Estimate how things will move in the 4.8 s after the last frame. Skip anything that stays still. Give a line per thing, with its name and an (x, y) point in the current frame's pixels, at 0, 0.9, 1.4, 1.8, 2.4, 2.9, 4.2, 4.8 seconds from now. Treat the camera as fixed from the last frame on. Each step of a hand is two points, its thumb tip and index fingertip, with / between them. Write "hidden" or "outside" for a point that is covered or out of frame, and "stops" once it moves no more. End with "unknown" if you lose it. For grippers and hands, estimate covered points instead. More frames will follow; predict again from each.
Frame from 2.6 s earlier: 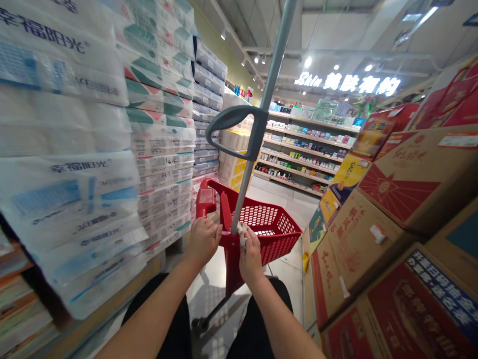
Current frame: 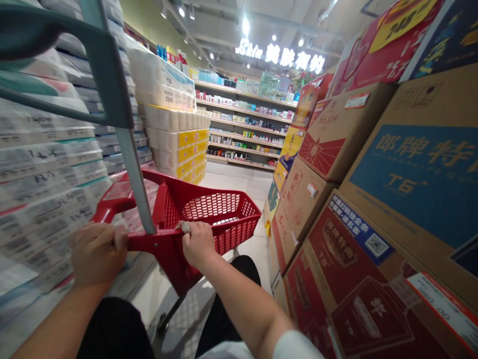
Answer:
red shopping cart: (196, 221) (195, 224) (194, 226) (182, 233) (172, 238) (168, 243) stops
crumpled whitish cleaning rag: (185, 228) (196, 234) (191, 237) (225, 236) (211, 237) (218, 235) (179, 244) (191, 245)
left hand: (123, 231)/(120, 241) (177, 239)/(185, 230) (180, 237)/(177, 240) (174, 244)/(173, 246) (154, 245)/(155, 249) (148, 248)/(150, 251) stops
right hand: (189, 233)/(186, 228) (203, 240)/(197, 229) (195, 244)/(190, 232) (228, 239)/(221, 233) (218, 241)/(209, 236) (228, 239)/(219, 233) (188, 249)/(178, 242) (196, 246)/(188, 239)

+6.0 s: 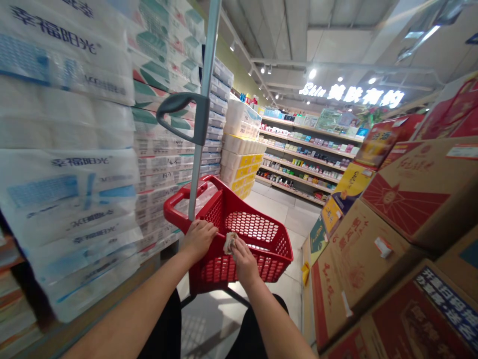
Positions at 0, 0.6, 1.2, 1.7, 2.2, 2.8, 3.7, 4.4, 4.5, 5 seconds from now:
red shopping cart: (232, 234) (233, 234) (233, 238) (234, 237) (237, 241) stops
crumpled whitish cleaning rag: (229, 243) (224, 264) (222, 257) (221, 261) (210, 261) (201, 271) (203, 268) (205, 265) (206, 260) (203, 270)
left hand: (215, 232)/(218, 234) (219, 235)/(220, 236) (191, 238)/(191, 221) (199, 235)/(196, 218) (200, 240)/(200, 225) (191, 244)/(201, 227) stops
right hand: (237, 254)/(229, 243) (227, 263)/(222, 264) (227, 264)/(221, 258) (227, 274)/(219, 264) (211, 264)/(207, 258) (203, 272)/(198, 268) (208, 276)/(202, 268) (208, 269)/(205, 262) (208, 267)/(204, 261) (207, 271)/(202, 264)

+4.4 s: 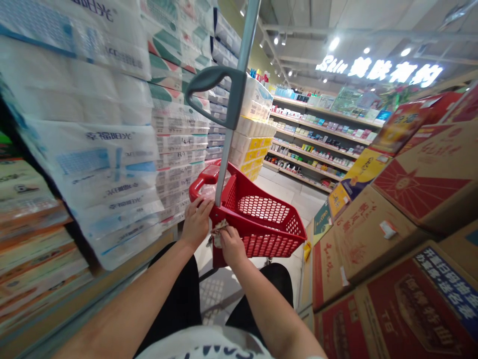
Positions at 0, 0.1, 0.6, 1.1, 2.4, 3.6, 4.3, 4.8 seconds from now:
crumpled whitish cleaning rag: (219, 232) (219, 229) (217, 236) (218, 230) (220, 242) (238, 236) (249, 220) (255, 223)
left hand: (206, 214)/(216, 200) (207, 214)/(216, 200) (207, 214)/(216, 200) (211, 215)/(217, 200) (210, 214)/(218, 198) (213, 214)/(221, 197) (235, 219)/(244, 209) (234, 217)/(242, 209)
right hand: (221, 236)/(218, 231) (221, 235)/(218, 229) (221, 237)/(216, 232) (222, 233)/(218, 227) (225, 247)/(221, 241) (243, 239)/(237, 233) (253, 219)/(250, 211) (259, 224)/(256, 217)

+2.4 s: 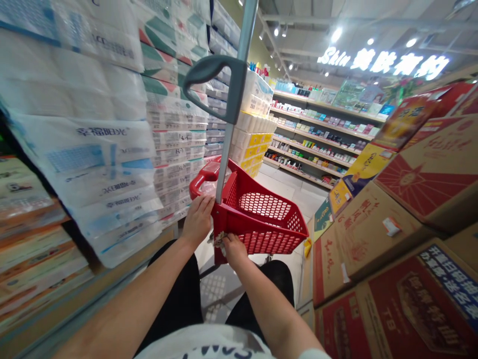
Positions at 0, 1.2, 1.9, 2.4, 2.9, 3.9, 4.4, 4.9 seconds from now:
crumpled whitish cleaning rag: (220, 240) (238, 234) (250, 219) (255, 221) (256, 225) (249, 227) (246, 229) (243, 231)
left hand: (209, 212)/(218, 196) (212, 213)/(220, 195) (235, 217)/(244, 207) (234, 215)/(242, 207) (234, 214)/(241, 208) (231, 216)/(240, 209) stops
right hand: (225, 246)/(221, 239) (243, 237)/(237, 231) (253, 217)/(250, 209) (259, 222)/(256, 215) (260, 228)/(257, 221) (246, 238)/(247, 223) (251, 231)/(247, 221) (246, 237)/(238, 229)

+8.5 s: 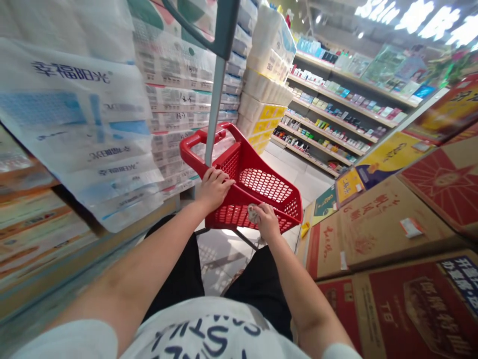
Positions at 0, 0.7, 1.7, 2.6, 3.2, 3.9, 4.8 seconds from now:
crumpled whitish cleaning rag: (254, 213) (256, 213) (260, 215) (257, 214) (259, 215) (259, 223) (257, 220)
left hand: (230, 187)/(236, 183) (230, 184)/(235, 182) (237, 190)/(236, 188) (233, 186)/(232, 184) (241, 191)/(238, 191) (246, 202)/(244, 202) (242, 205)/(241, 204)
right hand: (259, 214)/(251, 207) (262, 214)/(255, 207) (265, 216)/(259, 208) (259, 218)/(255, 213) (263, 221)/(259, 212) (263, 226)/(260, 218) (262, 225)/(257, 215)

